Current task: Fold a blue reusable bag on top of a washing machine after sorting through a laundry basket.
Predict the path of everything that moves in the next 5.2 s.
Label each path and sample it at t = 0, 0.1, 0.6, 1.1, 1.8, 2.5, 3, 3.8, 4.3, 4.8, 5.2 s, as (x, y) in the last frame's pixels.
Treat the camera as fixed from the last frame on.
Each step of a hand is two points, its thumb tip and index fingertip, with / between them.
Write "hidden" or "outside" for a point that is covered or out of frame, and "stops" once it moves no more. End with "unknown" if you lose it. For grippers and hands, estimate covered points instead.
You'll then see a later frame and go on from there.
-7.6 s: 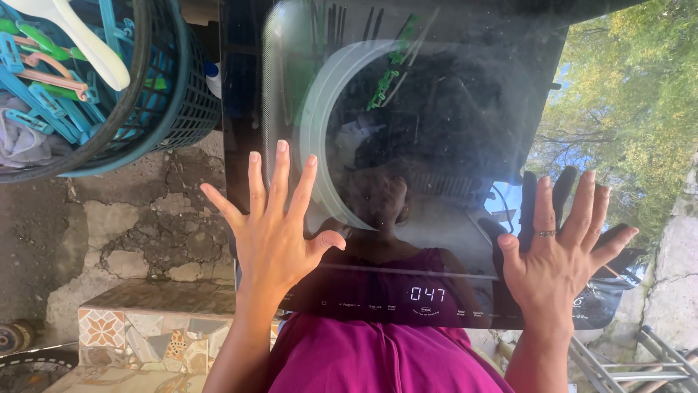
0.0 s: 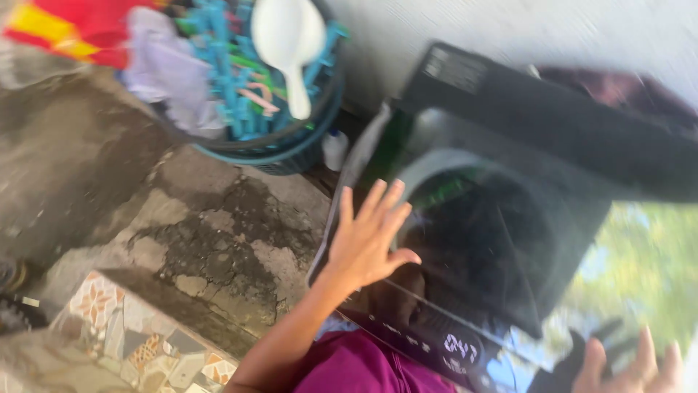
left hand: (419, 261)/(404, 204) (414, 259)/(401, 201) (410, 254)/(398, 195) (414, 250)/(398, 197) (419, 252)/(405, 195) (424, 248)/(408, 193) (422, 247)/(408, 192) (420, 249)/(409, 190) (418, 271)/(409, 207) (426, 271)/(416, 207) (423, 277)/(412, 210)

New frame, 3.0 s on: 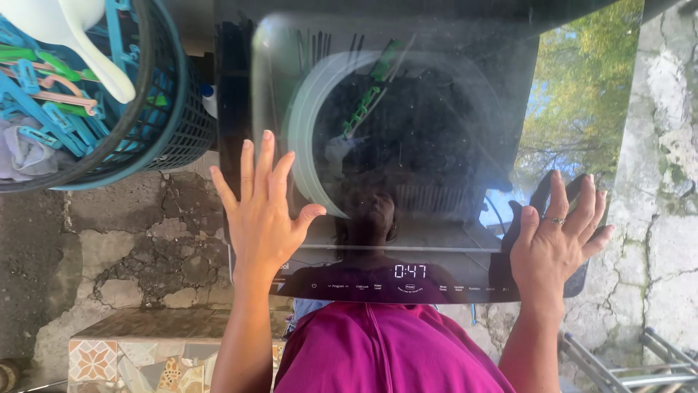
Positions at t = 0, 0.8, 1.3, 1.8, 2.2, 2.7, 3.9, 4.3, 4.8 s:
left hand: (328, 204)/(286, 153) (324, 208)/(279, 153) (332, 232)/(287, 172) (342, 227)/(300, 166) (342, 234)/(298, 171) (338, 240)/(294, 175) (326, 273)/(289, 195) (330, 265)/(292, 202) (340, 257)/(300, 193)
right hand: (526, 207)/(556, 176) (529, 202)/(556, 172) (548, 198)/(565, 167) (570, 146)/(576, 131) (568, 153)/(589, 133) (555, 171)/(588, 153) (496, 258)/(516, 223) (513, 265)/(540, 211) (520, 258)/(536, 206)

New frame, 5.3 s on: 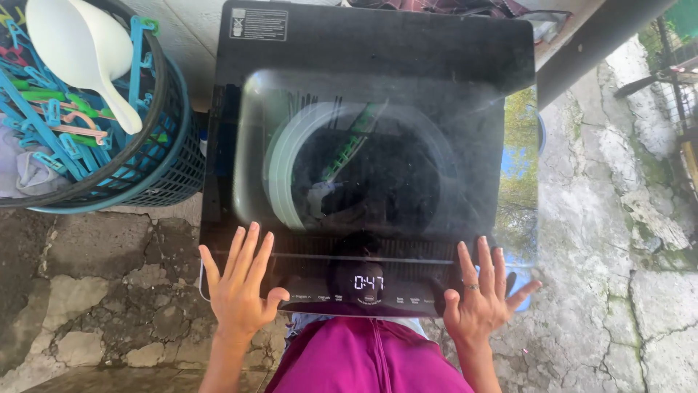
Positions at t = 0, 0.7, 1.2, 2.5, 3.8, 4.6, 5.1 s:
left hand: (289, 288)/(267, 232) (276, 283)/(259, 230) (282, 267)/(263, 220) (351, 316)/(321, 243) (351, 307)/(328, 240) (249, 287)/(242, 244) (248, 302)/(241, 245)
right hand: (452, 285)/(463, 244) (440, 279)/(468, 239) (426, 270)/(459, 234) (394, 280)/(402, 249) (422, 288)/(416, 256) (496, 339)/(482, 301) (390, 312)/(394, 292)

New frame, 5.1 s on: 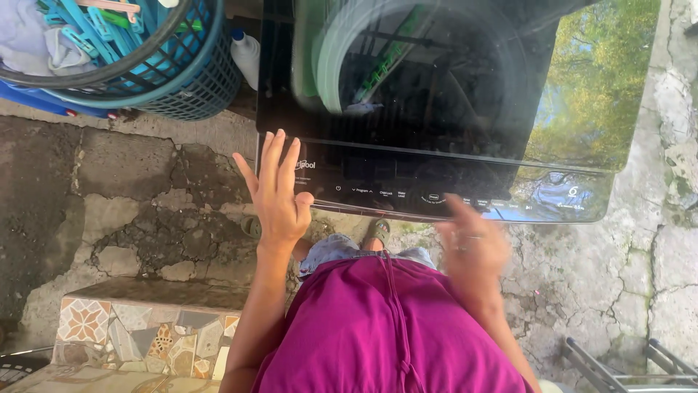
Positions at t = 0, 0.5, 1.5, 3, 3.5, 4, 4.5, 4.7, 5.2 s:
left hand: (307, 191)/(294, 138) (309, 201)/(302, 137) (310, 197)/(304, 140) (321, 186)/(312, 135) (316, 185)/(311, 135) (322, 190)/(322, 130) (325, 186)/(326, 131) stops
right hand: (444, 222)/(453, 200) (333, 235)/(340, 194) (396, 235)/(419, 200) (525, 227)/(534, 210) (528, 206)/(535, 240) (563, 197)/(559, 167) (515, 212)/(509, 183) (407, 240)/(418, 206) (390, 240)/(409, 203)

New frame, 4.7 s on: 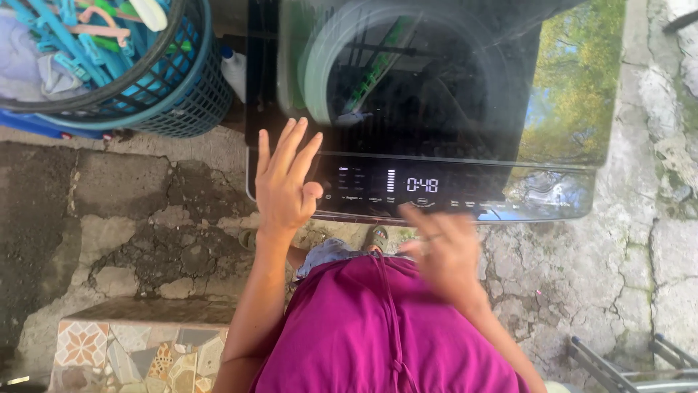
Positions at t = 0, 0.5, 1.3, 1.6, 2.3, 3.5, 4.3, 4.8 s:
right hand: (402, 237)/(411, 203) (385, 238)/(402, 201) (402, 222)/(420, 196) (402, 217)/(418, 196) (401, 216)/(421, 195) (353, 237)/(390, 191) stops

